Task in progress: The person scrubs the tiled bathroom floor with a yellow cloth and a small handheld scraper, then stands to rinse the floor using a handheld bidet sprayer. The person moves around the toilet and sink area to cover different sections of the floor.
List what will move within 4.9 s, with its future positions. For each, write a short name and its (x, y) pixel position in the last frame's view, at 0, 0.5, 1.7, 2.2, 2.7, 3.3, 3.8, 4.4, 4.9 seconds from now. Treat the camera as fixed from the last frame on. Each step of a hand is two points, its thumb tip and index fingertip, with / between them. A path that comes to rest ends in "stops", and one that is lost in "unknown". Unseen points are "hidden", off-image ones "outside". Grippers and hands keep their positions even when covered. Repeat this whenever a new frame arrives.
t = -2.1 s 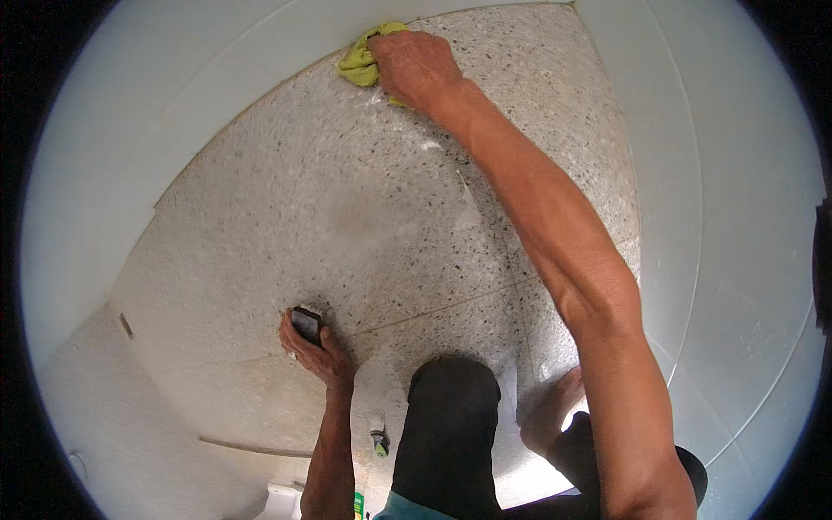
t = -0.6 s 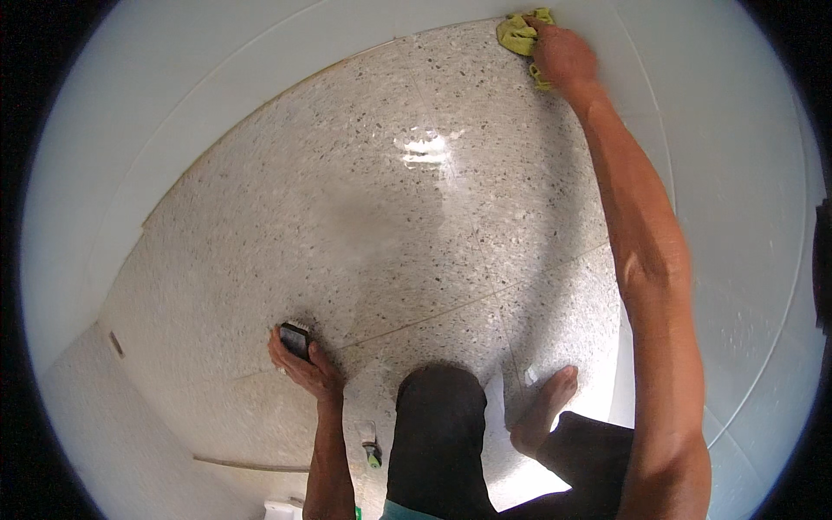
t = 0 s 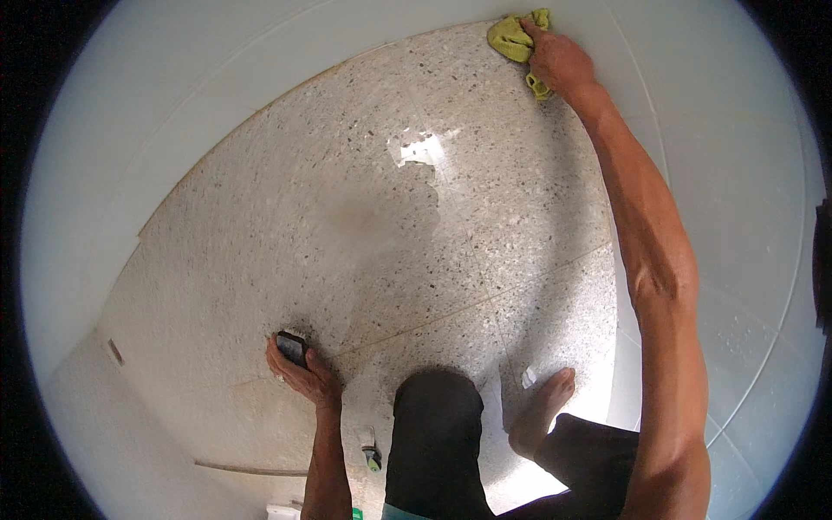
yellow cloth: (515, 40) (533, 56) (549, 101) (517, 49) (303, 112) (311, 111) (276, 130) (328, 104) (304, 116)
right hand: (537, 54)/(528, 21) (552, 64)/(555, 41) (560, 113)/(572, 102) (536, 52)/(537, 42) (320, 103)/(315, 90) (340, 90)/(323, 74) (297, 112)/(281, 101) (346, 87)/(335, 75) (340, 96)/(318, 82)

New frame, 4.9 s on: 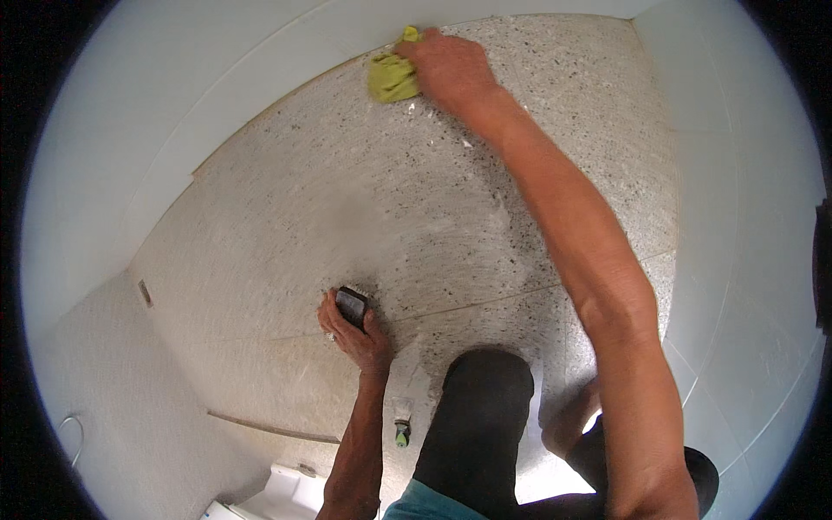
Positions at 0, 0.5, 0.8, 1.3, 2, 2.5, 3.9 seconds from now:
yellow cloth: (394, 74) (446, 57) (550, 43) (625, 100) (649, 130) (433, 197) (390, 260)
small black scrub brush: (351, 307) (353, 301) (351, 305) (347, 296) (346, 294) (357, 283) (270, 336)
left hand: (371, 309)/(331, 295) (371, 306)/(332, 291) (369, 308)/(330, 294) (365, 300)/(329, 286) (364, 298)/(329, 284) (374, 290)/(338, 278) (281, 335)/(259, 338)
right hand: (435, 60)/(412, 43) (474, 54)/(466, 44) (580, 55)/(564, 29) (648, 114)/(643, 94) (665, 142)/(664, 132) (459, 212)/(448, 182) (416, 261)/(394, 246)

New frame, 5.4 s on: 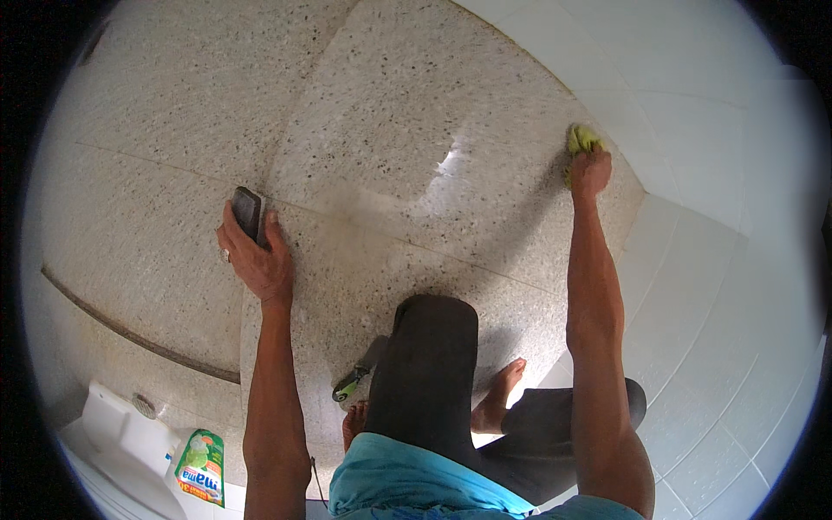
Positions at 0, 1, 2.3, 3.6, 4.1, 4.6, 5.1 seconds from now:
yellow cloth: (581, 142) (579, 115) (484, 33) (540, 81) outside outside (459, 21)
right hand: (579, 155)/(591, 144) (570, 124)/(588, 115) (483, 46)/(485, 26) (531, 87)/(544, 71) (406, 3)/outside (430, 18)/outside (463, 41)/(455, 12)

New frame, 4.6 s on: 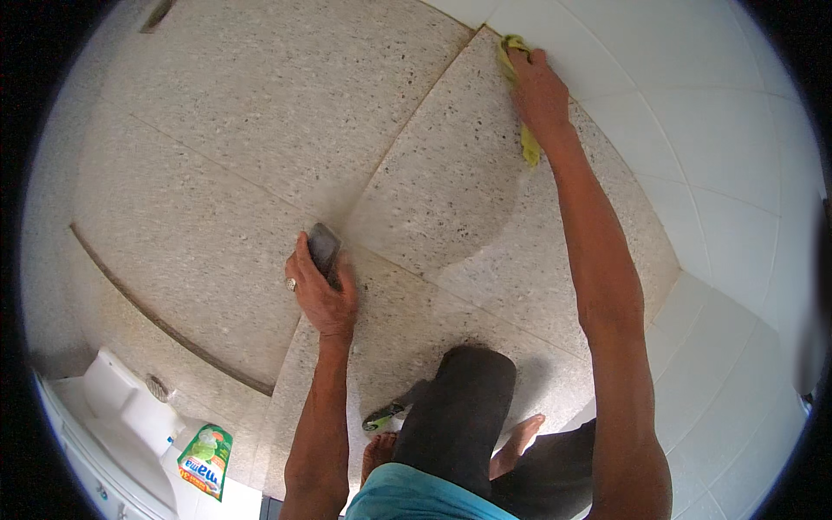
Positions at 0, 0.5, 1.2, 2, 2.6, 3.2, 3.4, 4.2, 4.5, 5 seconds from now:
yellow cloth: (512, 55) (545, 87) (521, 73) (507, 67) (602, 178) (625, 186) (578, 132) (621, 226) (547, 125) (391, 125)
right hand: (519, 79)/(512, 51) (546, 109)/(543, 78) (528, 91)/(523, 59) (502, 73)/(509, 57) (596, 186)/(608, 165) (623, 187)/(634, 187) (574, 130)/(587, 118) (621, 223)/(633, 219) (541, 129)/(560, 117) (391, 100)/(393, 88)

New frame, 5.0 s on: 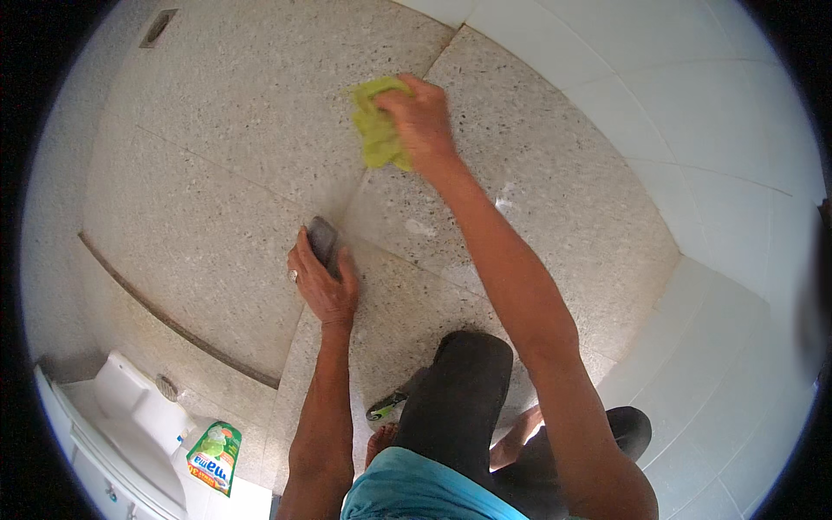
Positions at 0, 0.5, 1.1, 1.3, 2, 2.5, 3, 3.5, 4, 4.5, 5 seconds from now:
yellow cloth: (381, 123) (452, 186) (394, 99) (408, 107) (504, 118) (485, 99) (604, 152) (496, 148) (532, 189) (513, 220) (363, 146)
right hand: (379, 100)/(381, 89) (494, 160)/(467, 144) (407, 52)/(402, 53) (417, 61)/(414, 59) (506, 140)/(499, 99) (497, 116)/(479, 92) (597, 154)/(616, 149) (495, 154)/(498, 130) (523, 200)/(541, 186) (535, 206)/(502, 181) (359, 132)/(367, 129)

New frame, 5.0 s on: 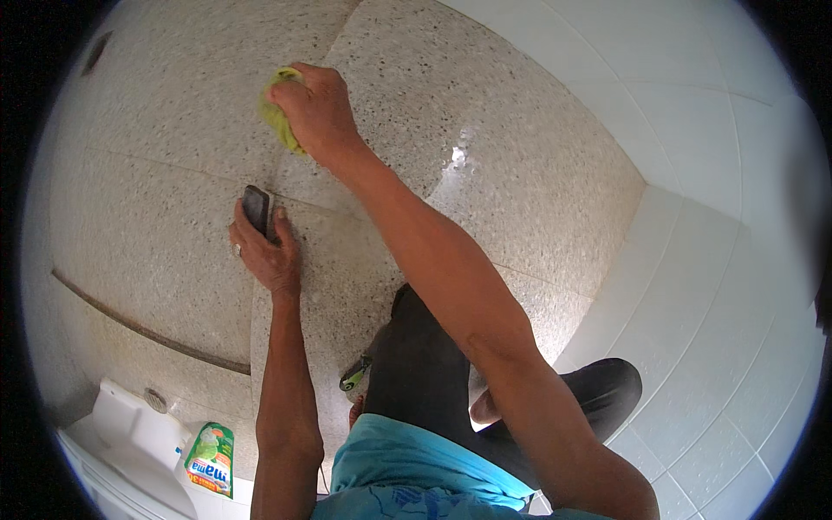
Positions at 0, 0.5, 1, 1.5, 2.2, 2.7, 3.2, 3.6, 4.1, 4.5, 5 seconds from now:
yellow cloth: (281, 109) (496, 155) (568, 192) (367, 153) (463, 198) (508, 252) (591, 263) (573, 301) (530, 256) (375, 249) (487, 257)
small black scrub brush: (257, 209) (256, 210) (254, 209) (255, 207) (246, 207) (244, 204) (247, 198) (242, 197) (245, 199) (261, 193) (254, 247)
left hand: (280, 209)/(241, 202) (279, 209)/(240, 201) (276, 210)/(238, 203) (276, 207)/(239, 197) (271, 209)/(232, 199) (271, 204)/(228, 194) (272, 200)/(237, 188) (269, 202)/(231, 191) (269, 203)/(234, 189) (281, 198)/(247, 184) (270, 248)/(239, 242)
right hand: (273, 95)/(284, 94) (489, 153)/(504, 136) (546, 191)/(579, 181) (382, 170)/(358, 149) (463, 212)/(457, 192) (488, 268)/(507, 240) (587, 274)/(598, 258) (573, 301)/(580, 300) (529, 267)/(540, 252) (378, 268)/(368, 243) (491, 261)/(492, 241)

